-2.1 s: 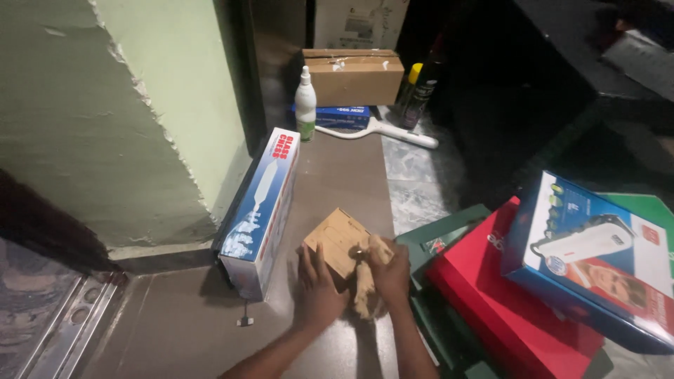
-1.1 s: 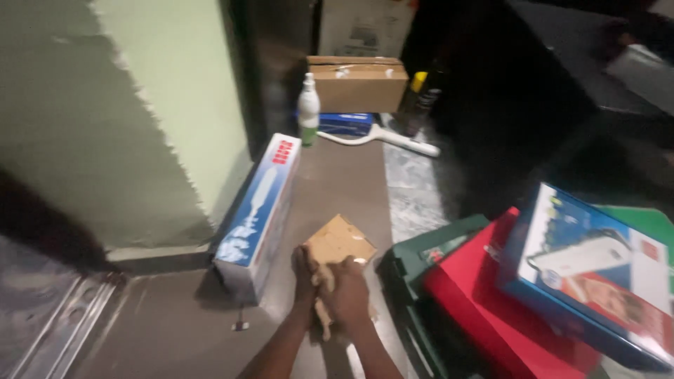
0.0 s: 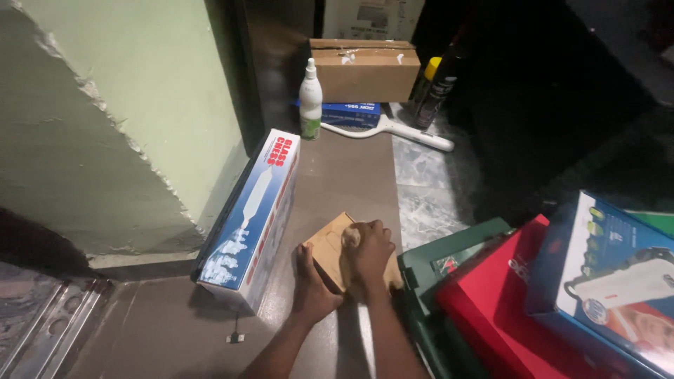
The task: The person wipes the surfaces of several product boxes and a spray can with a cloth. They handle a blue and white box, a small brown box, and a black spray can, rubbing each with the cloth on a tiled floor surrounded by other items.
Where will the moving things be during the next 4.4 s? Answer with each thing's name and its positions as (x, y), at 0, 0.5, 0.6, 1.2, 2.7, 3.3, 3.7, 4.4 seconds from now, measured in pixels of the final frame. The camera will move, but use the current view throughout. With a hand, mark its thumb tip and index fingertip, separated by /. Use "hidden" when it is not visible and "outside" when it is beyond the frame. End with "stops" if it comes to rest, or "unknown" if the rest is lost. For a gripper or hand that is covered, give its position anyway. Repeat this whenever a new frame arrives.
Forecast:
small brown cardboard box: (337, 249) (328, 247) (331, 245) (341, 243) (341, 238) (348, 230) (359, 255) (342, 256)
beige cloth: (356, 256) (373, 252) (365, 250) (367, 279) (363, 251) (418, 301) (368, 302) (365, 266)
left hand: (346, 295)/(307, 245) (327, 280)/(300, 247) (337, 283)/(306, 245) (325, 274)/(302, 248) (329, 271)/(307, 241) (315, 243)/(330, 237) (329, 258)/(334, 269) (361, 296)/(310, 255)
right hand: (344, 242)/(347, 227) (335, 232)/(342, 214) (325, 241)/(328, 221) (325, 288)/(320, 263) (324, 250)/(323, 227) (426, 267)/(428, 249) (372, 285)/(379, 264) (375, 245)/(383, 227)

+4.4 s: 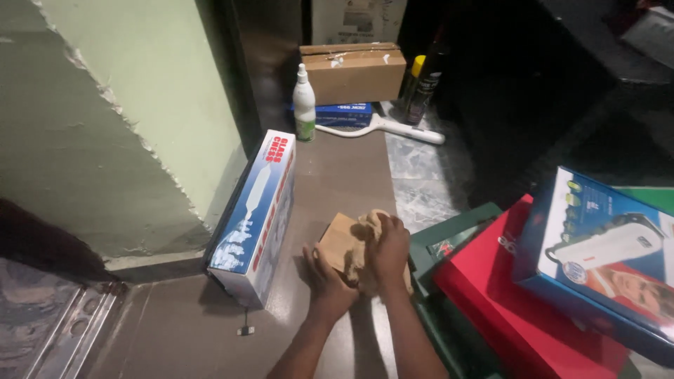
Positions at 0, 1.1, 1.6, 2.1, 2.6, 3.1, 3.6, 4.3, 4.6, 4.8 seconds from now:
small brown cardboard box: (343, 244) (346, 238) (354, 227) (349, 232) (340, 234) (351, 233) (347, 234) (336, 237) (348, 233) (348, 233)
beige cloth: (364, 251) (356, 278) (353, 242) (374, 223) (351, 239) (345, 256) (362, 253) (363, 231) (337, 240) (343, 254)
left hand: (363, 280)/(313, 244) (311, 244)/(322, 247) (350, 263)/(321, 234) (362, 275)/(313, 235) (358, 281)/(310, 229) (343, 264)/(312, 224) (351, 280)/(312, 224) (346, 284)/(312, 224) (337, 269)/(310, 232) (333, 265)/(313, 229)
right hand: (373, 231)/(380, 214) (350, 268)/(348, 251) (328, 247)/(327, 224) (366, 213)/(370, 198) (347, 234)/(346, 214) (329, 269)/(318, 253) (354, 245)/(350, 229) (341, 220)/(344, 204) (322, 246)/(315, 230) (323, 262)/(314, 245)

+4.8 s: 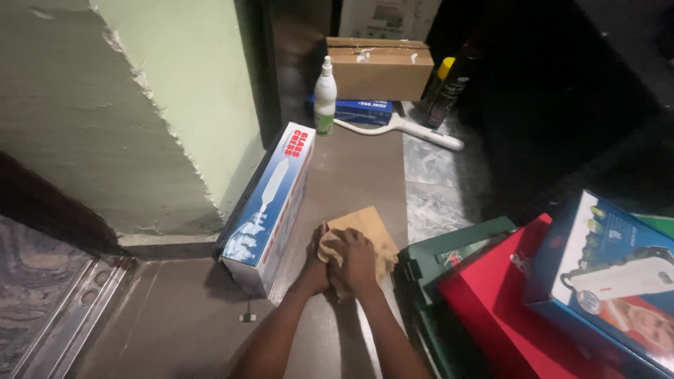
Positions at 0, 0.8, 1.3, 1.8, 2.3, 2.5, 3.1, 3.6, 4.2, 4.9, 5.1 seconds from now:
small brown cardboard box: (359, 233) (355, 235) (347, 241) (347, 224) (344, 229) (345, 231) (367, 218) (384, 167) (670, 220) outside outside
beige cloth: (353, 255) (378, 267) (369, 257) (338, 267) (345, 287) (364, 292) (408, 268) (383, 337) (376, 327) stops
left hand: (341, 264)/(323, 226) (359, 275)/(318, 224) (347, 258)/(330, 229) (305, 239)/(312, 219) (341, 247)/(318, 197) (336, 227)/(318, 205) (333, 216)/(345, 206) (367, 183)/(354, 181) outside/(624, 224) (529, 233)/(517, 211) (443, 227)/(443, 206)
right hand: (332, 260)/(324, 243) (384, 268)/(396, 248) (368, 249)/(377, 227) (335, 270)/(336, 243) (352, 280)/(347, 267) (382, 275)/(384, 261) (411, 266)/(425, 236) (391, 294)/(398, 269) outside outside (479, 274)/(480, 259)

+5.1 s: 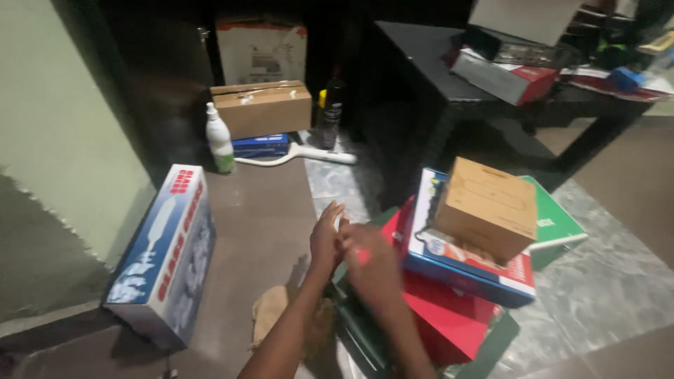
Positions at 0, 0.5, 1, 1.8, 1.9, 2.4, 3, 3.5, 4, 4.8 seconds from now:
beige cloth: (278, 318) (277, 315) (299, 227) (330, 159) (336, 145) (316, 89) (310, 101) (315, 90) (338, 58) (293, 85)
black tire foam spray can: (331, 116) (331, 116) (331, 116) (331, 116) (331, 116) (331, 116) (334, 109) (309, 142) (313, 147) (313, 157)
left hand: (341, 221)/(338, 205) (273, 232)/(267, 219) (300, 177)/(296, 169) (293, 132)/(298, 115) (295, 132)/(299, 117) (292, 133)/(297, 119) (292, 129)/(294, 115) (301, 140)/(291, 104) (320, 128)/(305, 118) (317, 143)/(313, 133)
right hand: (350, 243)/(350, 232) (292, 305)/(287, 286) (304, 221)/(315, 200) (339, 158)/(342, 140) (339, 148)/(348, 136) (328, 100)/(335, 67) (317, 100)/(334, 85) (320, 89)/(333, 69) (351, 62)/(357, 49) (300, 97)/(302, 90)

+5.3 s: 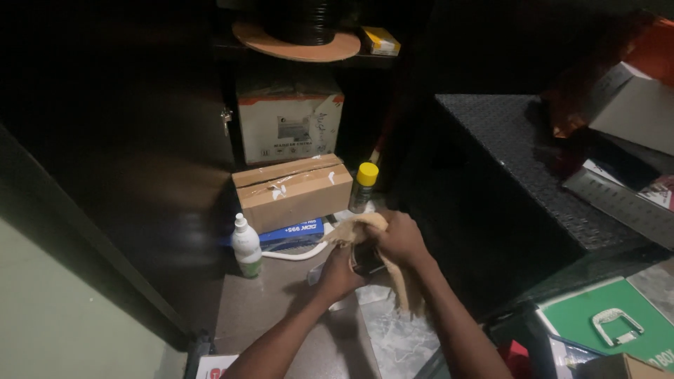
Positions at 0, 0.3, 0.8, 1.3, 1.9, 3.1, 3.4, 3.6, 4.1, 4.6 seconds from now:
beige cloth: (371, 234) (378, 233) (385, 223) (300, 280) (313, 228) (315, 236) (307, 274) (303, 289) (371, 272) (318, 284)
black tire foam spray can: (365, 258) (367, 258) (348, 264) (326, 249) (336, 267) (326, 256) (316, 241) (308, 240) (309, 242) (322, 250)
left hand: (373, 277)/(361, 244) (363, 282)/(361, 245) (349, 223)/(346, 216) (298, 208)/(323, 225) (321, 223)/(335, 227) (317, 225)/(330, 232) (285, 209)/(308, 210) (276, 209)/(300, 210) (271, 213)/(297, 213) (295, 214)/(320, 219)
right hand: (368, 230)/(369, 222) (378, 226)/(376, 221) (390, 215)/(394, 199) (314, 299)/(310, 273) (326, 232)/(343, 201) (325, 257)/(329, 227) (328, 297)/(317, 266) (335, 307)/(318, 281) (386, 262)/(378, 230) (333, 298)/(310, 281)

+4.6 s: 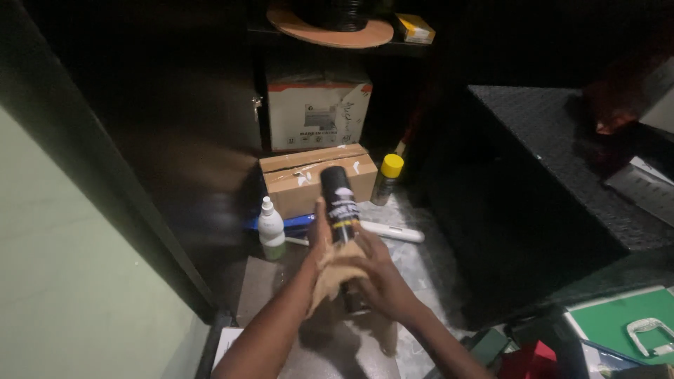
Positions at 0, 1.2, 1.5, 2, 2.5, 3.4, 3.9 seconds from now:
beige cloth: (341, 270) (372, 191) (349, 204) (346, 243) (349, 296) (409, 177) (380, 191)
black tire foam spray can: (345, 236) (358, 262) (349, 247) (331, 223) (336, 213) (361, 229) (352, 219)
left hand: (318, 199)/(342, 206) (354, 211)/(366, 221) (328, 208)/(347, 212) (306, 195)/(331, 204) (318, 184)/(336, 194) (358, 203)/(370, 218) (341, 198)/(359, 213)
right hand: (355, 284)/(333, 266) (378, 194)/(392, 185) (354, 219)/(366, 207) (356, 254)/(364, 242) (372, 244)/(367, 237) (393, 187)/(409, 185) (372, 198)/(381, 190)

